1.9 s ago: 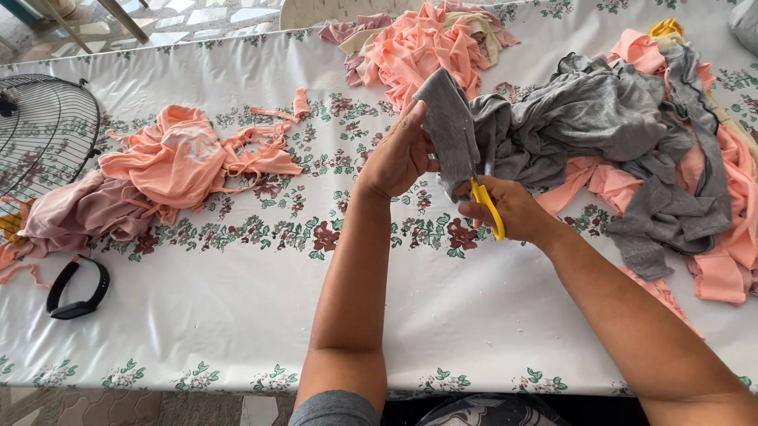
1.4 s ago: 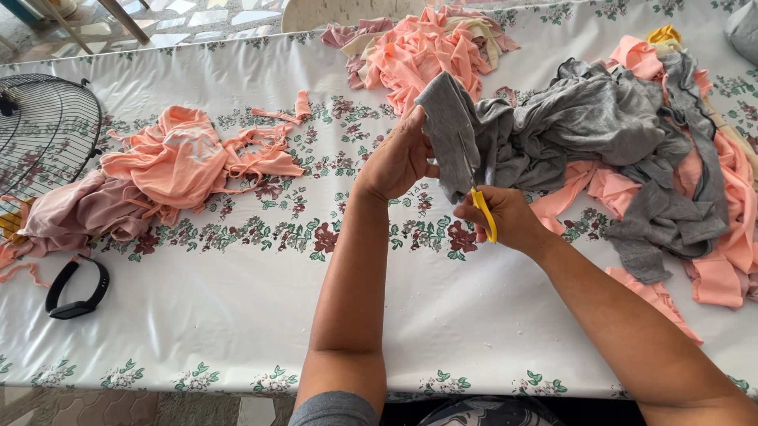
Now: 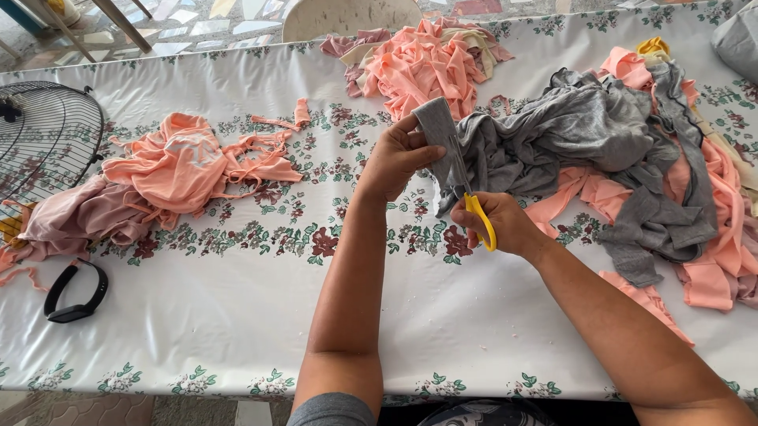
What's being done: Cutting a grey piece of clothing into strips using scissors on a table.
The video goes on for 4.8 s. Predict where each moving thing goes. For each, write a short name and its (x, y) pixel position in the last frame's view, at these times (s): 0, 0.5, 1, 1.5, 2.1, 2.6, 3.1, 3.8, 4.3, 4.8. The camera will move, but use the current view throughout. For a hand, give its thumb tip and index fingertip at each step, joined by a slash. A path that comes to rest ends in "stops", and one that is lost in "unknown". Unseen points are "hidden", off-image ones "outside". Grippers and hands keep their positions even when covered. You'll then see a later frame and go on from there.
left hand: (442, 152)/(437, 112) (444, 167)/(442, 111) (452, 173)/(457, 122) (408, 119)/(409, 119) (428, 139)/(401, 90) (435, 160)/(425, 84) (448, 170)/(442, 90) (439, 161)/(422, 75) (440, 172)/(439, 80) (442, 161)/(433, 85)

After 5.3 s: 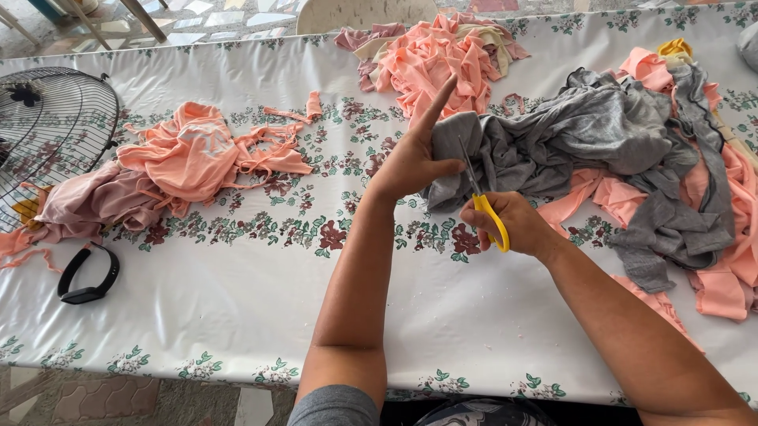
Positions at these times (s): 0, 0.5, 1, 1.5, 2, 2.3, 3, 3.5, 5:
left hand: (453, 172)/(452, 81) (464, 182)/(469, 89) (456, 138)/(458, 93) (454, 170)/(457, 82) (455, 180)/(462, 85) (457, 179)/(456, 86) (443, 125)/(445, 98) (451, 140)/(459, 109) (482, 169)/(443, 75)
right hand: (465, 216)/(465, 224) (469, 209)/(469, 216) (471, 209)/(470, 214) (468, 210)/(468, 216) (469, 211)/(469, 215) (469, 210)/(474, 218) (469, 212)/(465, 218) (470, 212)/(464, 217) (474, 203)/(470, 210)

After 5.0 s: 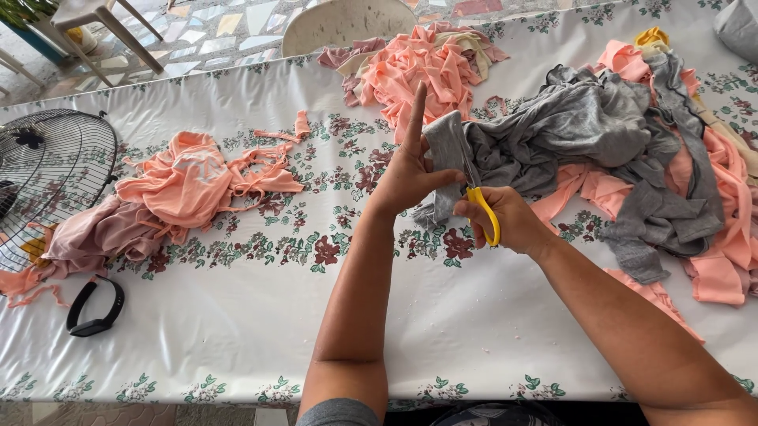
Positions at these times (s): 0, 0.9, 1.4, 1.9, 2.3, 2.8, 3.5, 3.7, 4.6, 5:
left hand: (465, 174)/(419, 86) (455, 177)/(420, 92) (457, 166)/(435, 94) (449, 178)/(423, 84) (452, 178)/(427, 84) (446, 181)/(429, 83) (450, 168)/(409, 79) (448, 176)/(419, 81) (439, 139)/(407, 91) (451, 171)/(426, 92)

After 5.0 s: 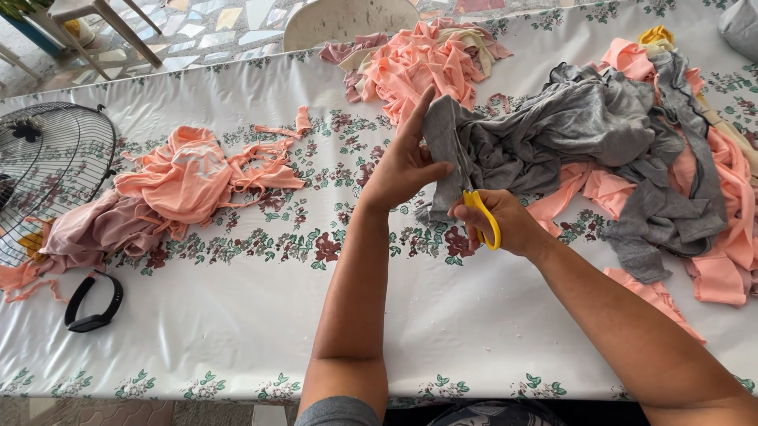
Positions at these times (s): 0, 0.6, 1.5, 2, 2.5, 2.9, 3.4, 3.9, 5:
left hand: (452, 170)/(427, 90) (438, 182)/(425, 82) (447, 156)/(392, 76) (445, 152)/(382, 78) (443, 156)/(387, 75) (437, 163)/(385, 74) (448, 173)/(409, 78) (446, 174)/(407, 84) (448, 174)/(449, 99)

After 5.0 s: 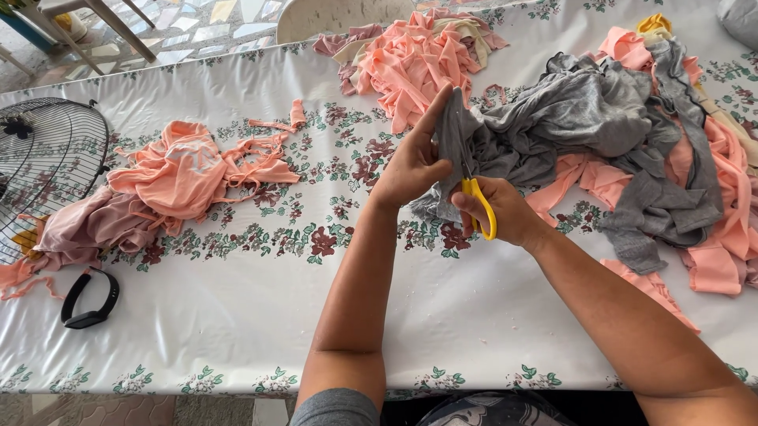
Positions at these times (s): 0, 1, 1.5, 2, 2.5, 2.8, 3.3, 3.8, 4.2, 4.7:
yellow-handled scissors: (469, 181) (453, 205) (491, 192) (505, 111) (468, 121) (563, 61) (499, 172) (476, 204) (463, 188) (461, 195)
grey garment: (541, 121) (528, 121) (524, 121) (541, 124) (528, 123) (518, 124) (535, 117) stops
left hand: (445, 166)/(446, 89) (396, 128)/(390, 79) (391, 130)/(368, 66) (391, 146)/(382, 64) (387, 144)/(366, 65) (390, 138)/(359, 64) (412, 131)/(386, 69) (395, 109)/(370, 68) (403, 108)/(388, 68) (405, 112)/(392, 66)
right hand: (458, 195)/(455, 207) (444, 224)/(453, 232) (478, 210)/(477, 202) (487, 130)/(492, 119) (462, 144)/(465, 120) (534, 83)/(549, 59) (478, 194)/(478, 164) (465, 222)/(470, 232) (453, 209)/(448, 207) (450, 216)/(447, 213)

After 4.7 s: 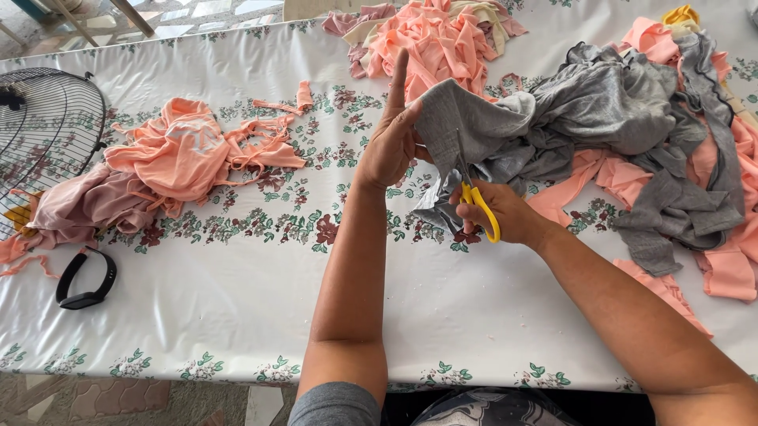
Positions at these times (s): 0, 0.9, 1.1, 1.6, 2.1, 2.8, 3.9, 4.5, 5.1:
left hand: (417, 101)/(405, 52) (450, 145)/(403, 51) (441, 141)/(390, 49) (436, 153)/(412, 51) (435, 152)/(407, 45) (443, 163)/(433, 59) (436, 153)/(414, 55) (440, 165)/(431, 58) (447, 153)/(413, 56)
right hand: (458, 210)/(454, 206) (460, 208)/(463, 213) (456, 213)/(460, 217) (461, 216)/(456, 210) (455, 216)/(461, 219) (455, 209)/(459, 211) (455, 211)/(468, 216) (456, 209)/(463, 211) (462, 215)/(468, 221)

